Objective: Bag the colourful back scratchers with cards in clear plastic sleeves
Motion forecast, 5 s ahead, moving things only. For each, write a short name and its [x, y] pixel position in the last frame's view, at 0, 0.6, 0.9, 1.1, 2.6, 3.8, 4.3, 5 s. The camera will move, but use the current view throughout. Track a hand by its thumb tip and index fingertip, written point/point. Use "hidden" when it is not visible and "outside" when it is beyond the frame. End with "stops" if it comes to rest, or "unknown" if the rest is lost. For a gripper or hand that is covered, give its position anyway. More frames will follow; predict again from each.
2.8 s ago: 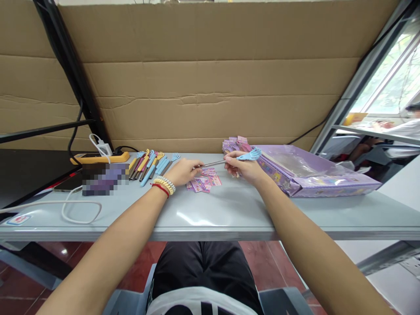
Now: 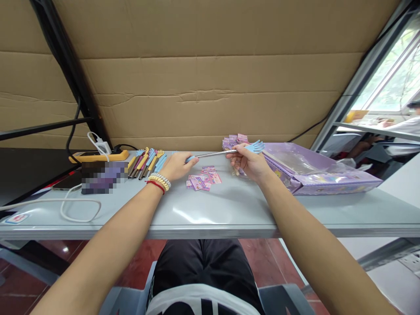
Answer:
blue telescopic back scratcher: [228, 152] [227, 153] [223, 160] [223, 163] [235, 164] [218, 166] [218, 169] [222, 167]
light blue handle grip: [188, 159] [188, 162] [187, 163] [188, 165] [215, 169] [192, 165] [197, 170] [206, 166]
left hand: [198, 159]/[193, 163] [196, 162]/[198, 163] [193, 164]/[193, 165] [192, 167]/[186, 169] [217, 171]/[215, 172] [190, 165]/[183, 167] [198, 172]/[191, 179] [209, 171]/[195, 178]
right hand: [234, 147]/[236, 150] [237, 145]/[242, 145] [234, 152]/[239, 153] [233, 156]/[237, 162] [242, 155]/[246, 161] [219, 169]/[220, 172] [219, 163]/[231, 175] [226, 158]/[235, 171]

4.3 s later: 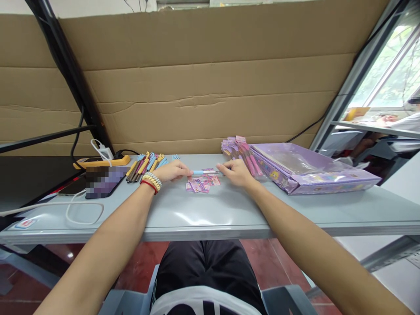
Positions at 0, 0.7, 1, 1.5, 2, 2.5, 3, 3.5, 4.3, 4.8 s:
blue telescopic back scratcher: [216, 171] [220, 169] [217, 170] [212, 169] [210, 168] [204, 167] [206, 163] [212, 158] [224, 160] [230, 161]
light blue handle grip: [195, 172] [204, 169] [201, 171] [200, 172] [197, 171] [193, 169] [192, 167] [199, 163] [209, 167] [238, 177]
left hand: [196, 174]/[190, 182] [206, 173]/[193, 180] [204, 173]/[193, 181] [206, 175]/[208, 173] [203, 171]/[205, 172] [202, 169]/[200, 173] [201, 167]/[193, 172] [198, 166]/[194, 171] [204, 173]/[204, 170] [189, 171]/[194, 173]
right hand: [217, 165]/[228, 177] [223, 160]/[232, 172] [221, 162]/[229, 175] [215, 165]/[228, 174] [215, 165]/[216, 169] [216, 167]/[223, 174] [219, 159]/[225, 169] [232, 147]/[234, 159] [217, 162]/[216, 161] [223, 152]/[227, 161]

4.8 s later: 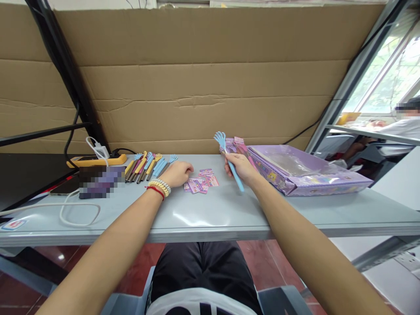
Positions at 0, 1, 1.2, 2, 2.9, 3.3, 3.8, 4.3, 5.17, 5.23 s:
blue telescopic back scratcher: [229, 162] [216, 176] [217, 176] [219, 166] [215, 144] [229, 148] [225, 149] [203, 148] [200, 167] [199, 167]
light blue handle grip: [237, 179] [237, 188] [237, 188] [206, 173] [137, 149] [131, 149] [130, 152] [148, 151] [175, 173] [175, 172]
left hand: [187, 171]/[193, 174] [195, 164]/[194, 168] [195, 163]/[195, 166] [211, 174]/[213, 172] [158, 148]/[162, 149] [152, 149]/[156, 149] [154, 152]/[157, 153] [176, 150]/[179, 153] [203, 169]/[200, 168] [203, 169]/[201, 168]
right hand: [222, 152]/[226, 162] [211, 177]/[219, 184] [211, 177]/[220, 183] [211, 170]/[213, 169] [279, 135]/[281, 144] [325, 145]/[316, 150] [307, 155]/[315, 146] [253, 144]/[253, 145] [214, 161]/[219, 170] [215, 160]/[219, 170]

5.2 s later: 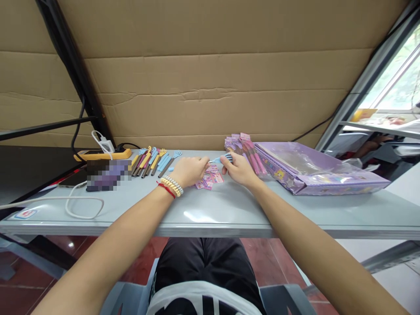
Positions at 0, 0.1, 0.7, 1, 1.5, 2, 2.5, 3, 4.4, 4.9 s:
blue telescopic back scratcher: [205, 163] [204, 163] [218, 140] [236, 141] [236, 149] [219, 150] [204, 161] [206, 163] [224, 143] [225, 147]
light blue handle grip: [180, 168] [179, 167] [140, 143] [135, 142] [137, 146] [158, 156] [179, 165] hidden [131, 141] [133, 146]
left hand: [208, 165]/[205, 164] [209, 165]/[206, 164] [163, 143]/[167, 143] [154, 143]/[158, 142] [161, 148]/[165, 148] [198, 155]/[199, 157] [205, 162]/[204, 164] [210, 163]/[208, 165] [150, 142]/[154, 141] [155, 149]/[160, 147]

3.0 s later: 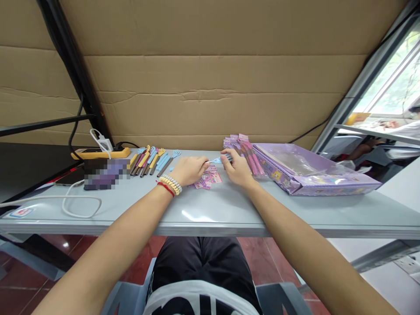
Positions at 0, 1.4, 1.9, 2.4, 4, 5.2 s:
blue telescopic back scratcher: [205, 163] [222, 143] [223, 148] [208, 156] [193, 162] [177, 143]
left hand: [209, 164]/[206, 165] [149, 141]/[153, 141] [153, 149]/[159, 147] [200, 160]/[202, 161] [195, 164]/[197, 164] [178, 143]/[179, 143]
right hand: [221, 156]/[220, 154] [317, 149]/[318, 144] unknown

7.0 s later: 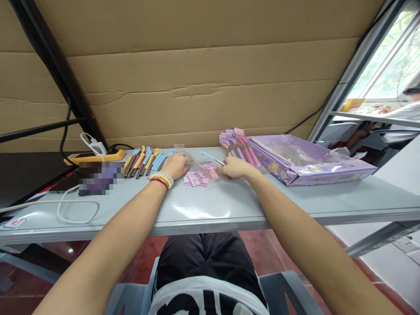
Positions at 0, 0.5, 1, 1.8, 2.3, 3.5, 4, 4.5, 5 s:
blue telescopic back scratcher: [223, 164] [222, 151] [228, 142] [218, 152] [224, 155] [220, 152] [207, 157] [194, 152] [191, 150]
light blue handle grip: [222, 160] [227, 159] [230, 153] hidden hidden hidden hidden [207, 160] [204, 160]
clear plastic sleeve: [196, 161] [191, 158] [172, 145] [171, 153] [167, 153] [178, 139] [168, 134] [153, 132] [173, 137]
left hand: [188, 165]/[192, 162] [190, 163]/[191, 160] [193, 161]/[196, 140] [188, 156]/[195, 147] [183, 155]/[189, 148] [205, 158]/[199, 150] [198, 146]/[194, 149] [182, 140]/[179, 142] [196, 149]/[195, 151]
right hand: [216, 172]/[226, 175] [224, 169]/[226, 164] [217, 157]/[228, 155] [212, 154]/[225, 162] [220, 153]/[234, 165] [218, 152]/[217, 157] [209, 156]/[210, 154] [211, 169]/[211, 161] [206, 171]/[207, 151]

